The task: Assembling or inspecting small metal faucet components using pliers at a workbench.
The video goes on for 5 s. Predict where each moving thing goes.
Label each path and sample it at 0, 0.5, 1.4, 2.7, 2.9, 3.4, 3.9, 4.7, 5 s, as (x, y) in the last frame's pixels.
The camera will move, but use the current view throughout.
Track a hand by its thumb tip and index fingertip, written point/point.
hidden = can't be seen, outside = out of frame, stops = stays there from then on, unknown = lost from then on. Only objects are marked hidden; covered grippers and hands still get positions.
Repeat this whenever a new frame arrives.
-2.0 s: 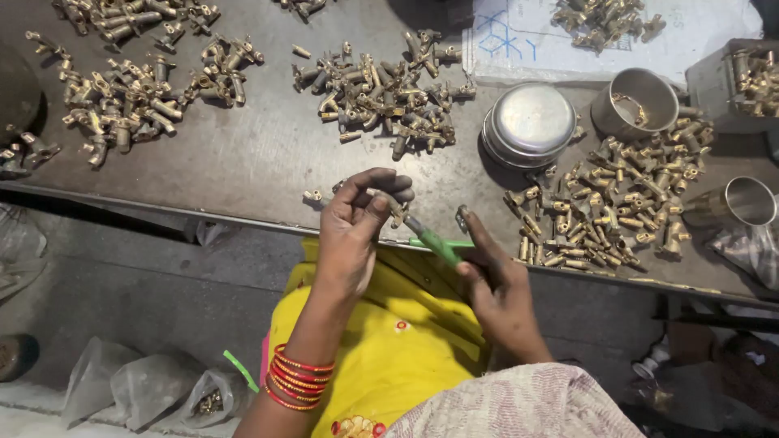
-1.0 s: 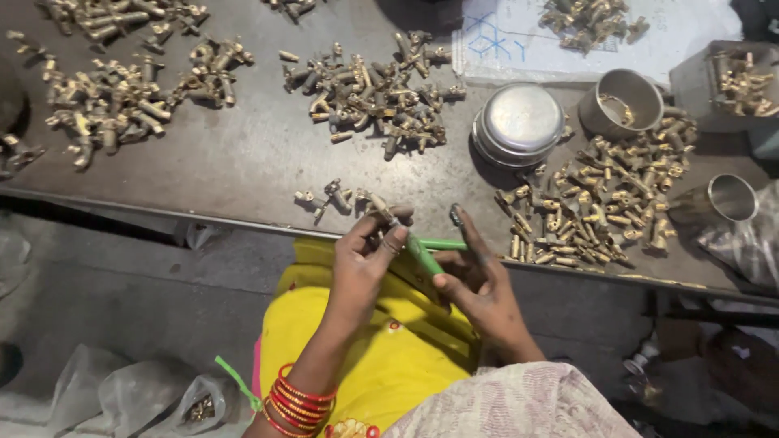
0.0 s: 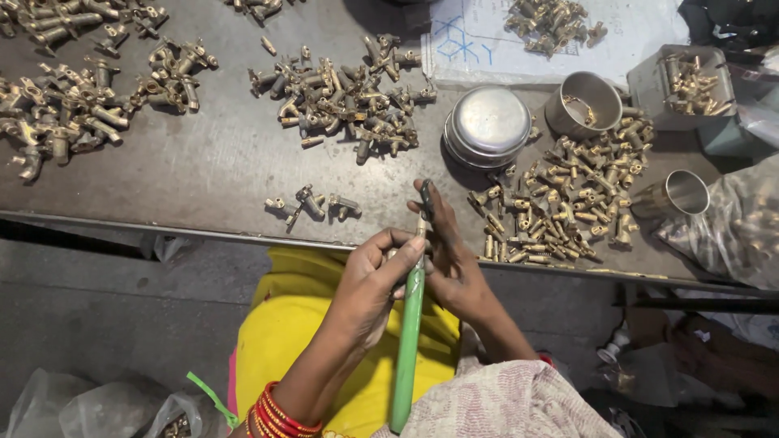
green-handled screwdriver tool: (410, 328) (401, 336) (405, 292) (410, 266) (406, 248) (420, 267) (419, 267) (415, 272) (437, 254)
brass faucet fitting: (392, 254) (385, 248) (373, 238) (350, 197) (356, 200) (363, 205) (309, 196) (362, 238) (364, 237)
left hand: (417, 244)/(423, 246) (410, 242)/(419, 246) (402, 224)/(402, 225) (336, 185)/(343, 161) (338, 186)/(355, 169) (351, 200)/(356, 173) (295, 188)/(293, 162) (352, 230)/(351, 209) (319, 254)/(327, 227)
right hand: (415, 264)/(429, 184) (383, 272)/(426, 182) (416, 260)/(435, 192) (433, 277)/(428, 222) (431, 267)/(442, 212) (447, 275)/(434, 293) (446, 284)/(450, 223) (436, 295)/(443, 239) (466, 257)/(458, 208)

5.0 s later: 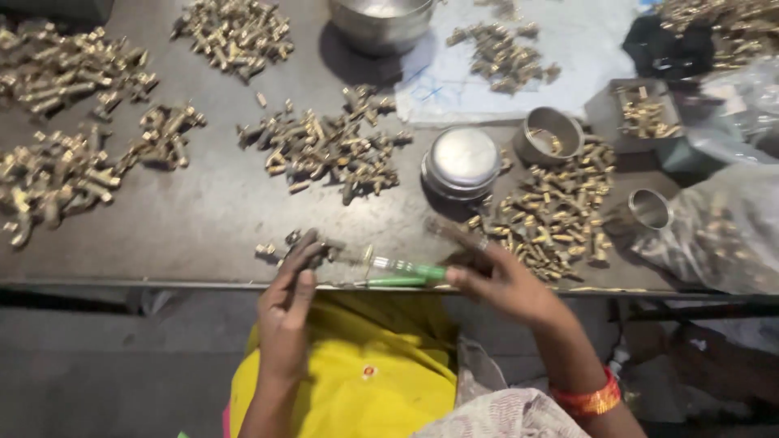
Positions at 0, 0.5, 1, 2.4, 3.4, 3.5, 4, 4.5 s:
green-handled screwdriver tool: (425, 271) (455, 218) (458, 200) (421, 241) (419, 272) (418, 273) (396, 272) (397, 342)
brass faucet fitting: hidden hidden hidden (367, 197) (317, 215) hidden hidden hidden
left hand: (310, 271)/(318, 246) (313, 229)/(309, 205) (380, 165)/(364, 156) (348, 199)/(349, 173) (318, 214)/(298, 179) (326, 255)/(347, 215) (372, 241)/(377, 224) (410, 265)/(413, 268)
right hand: (452, 274)/(444, 227) (468, 243)/(497, 191) (474, 222)/(494, 173) (437, 267)/(456, 212) (444, 278)/(444, 230) (442, 278)/(444, 231) (411, 291)/(429, 230) (402, 267)/(436, 187)

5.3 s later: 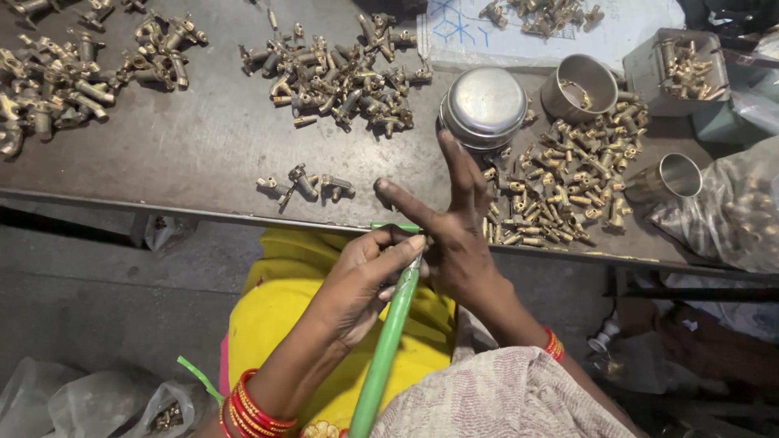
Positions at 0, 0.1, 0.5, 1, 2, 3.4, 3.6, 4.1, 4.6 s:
green-handled screwdriver tool: (391, 335) (386, 338) (394, 290) (400, 252) (410, 226) (414, 235) (410, 243) (525, 186) (469, 213)
brass faucet fitting: hidden hidden (372, 234) (341, 200) (364, 169) (364, 188) (362, 201) hidden hidden
left hand: (415, 240)/(424, 245) (417, 243)/(420, 249) (398, 217)/(402, 215) (324, 171)/(339, 179) (350, 163)/(363, 139) (347, 180)/(355, 161) (347, 191)/(356, 174) (347, 140)/(362, 114) (367, 128)/(373, 124)
right hand: (394, 235)/(385, 186) (389, 228)/(383, 190) (414, 251)/(437, 184) (416, 269)/(436, 201) (429, 249)/(455, 181) (432, 257)/(451, 190) (428, 265)/(437, 201) (538, 201)/(578, 145) (480, 239)/(505, 180)

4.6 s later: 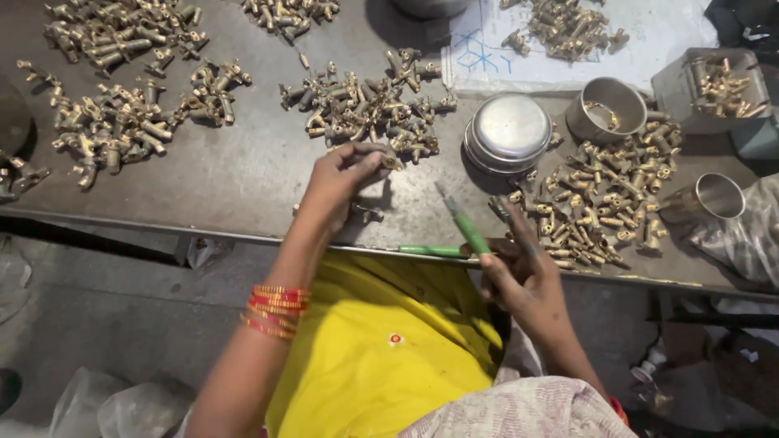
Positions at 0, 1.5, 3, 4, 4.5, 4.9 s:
green-handled screwdriver tool: (472, 236) (417, 264) (400, 344) (406, 272) (429, 267) (434, 267)
brass faucet fitting: (382, 157) (356, 247) hidden (351, 211) (378, 199) (384, 202)
left hand: (376, 157)/(382, 152) (384, 230)/(388, 211) (431, 269)/(434, 274) (309, 183)/(344, 177) (364, 195)/(373, 168) (377, 201)/(384, 172)
right hand: (483, 261)/(507, 204) (430, 283)/(454, 219) (411, 243)/(407, 197) (426, 297)/(438, 234) (444, 283)/(450, 223) (452, 278)/(448, 227)

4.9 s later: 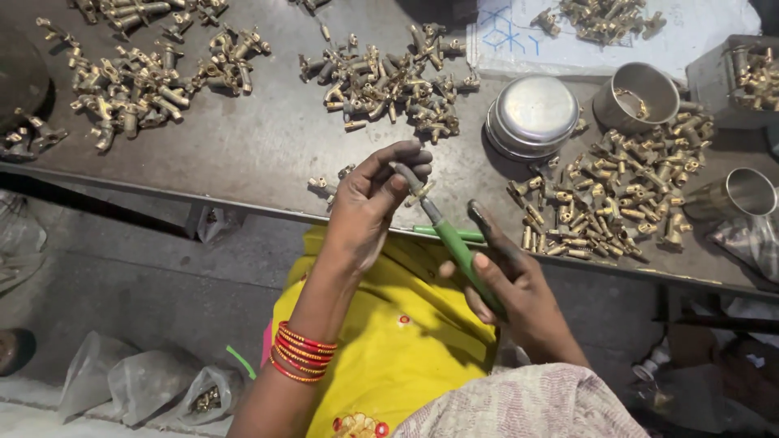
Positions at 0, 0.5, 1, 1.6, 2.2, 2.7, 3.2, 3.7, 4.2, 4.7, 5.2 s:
green-handled screwdriver tool: (459, 249) (454, 257) (459, 245) (479, 260) (521, 229) (492, 232) (490, 234) (497, 232) (494, 233) (487, 238) (457, 227)
brass faucet fitting: (411, 179) (336, 142) (379, 181) (414, 250) hidden hidden hidden hidden hidden hidden hidden
brass faucet fitting: hidden hidden hidden hidden hidden hidden hidden hidden hidden (359, 106) (407, 165)
left hand: (405, 177)/(412, 148) (332, 142)/(321, 103) (372, 175)/(374, 148) (387, 208)/(392, 192) (357, 120)/(357, 106) (365, 123)/(359, 112) (392, 134)/(368, 124) (375, 138)/(371, 128) (344, 134)/(336, 129) (366, 119)/(357, 105) (396, 150)/(393, 143)
right hand: (478, 261)/(474, 209) (482, 268)/(469, 219) (477, 269)/(496, 207) (507, 278)/(501, 218) (536, 253)/(563, 207) (510, 260)/(531, 213) (509, 260)/(526, 213) (515, 259)/(533, 213) (511, 259)/(529, 213) (503, 262)/(523, 215) (471, 254)/(495, 203)

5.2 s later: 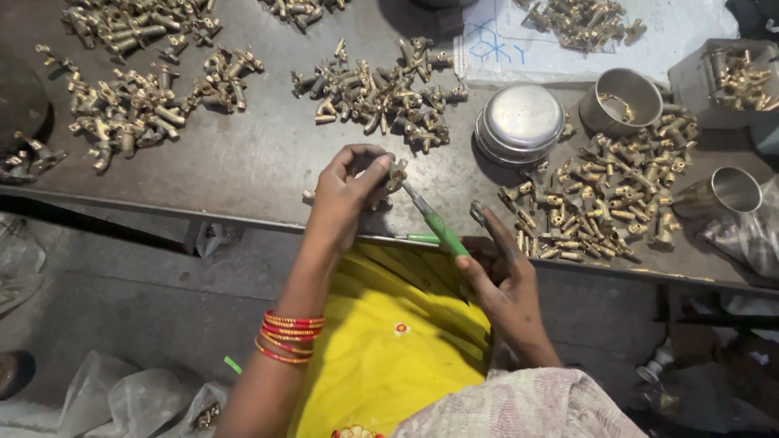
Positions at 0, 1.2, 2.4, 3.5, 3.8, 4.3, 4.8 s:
green-handled screwdriver tool: (446, 235) (442, 257) (410, 348) (421, 269) (425, 261) (437, 251) (435, 265)
brass faucet fitting: (394, 176) (373, 235) hidden (352, 216) (381, 213) (390, 199) (383, 195)
left hand: (383, 162)/(381, 155) (389, 226)/(391, 198) (434, 263)/(445, 268) (329, 180)/(357, 184) (359, 188)/(381, 183) (370, 189)/(387, 168) (371, 194)/(371, 164)
right hand: (459, 261)/(482, 210) (459, 279)/(483, 224) (431, 253)/(465, 184) (438, 301)/(459, 233) (439, 288)/(463, 226) (453, 275)/(474, 216) (462, 273)/(434, 260)

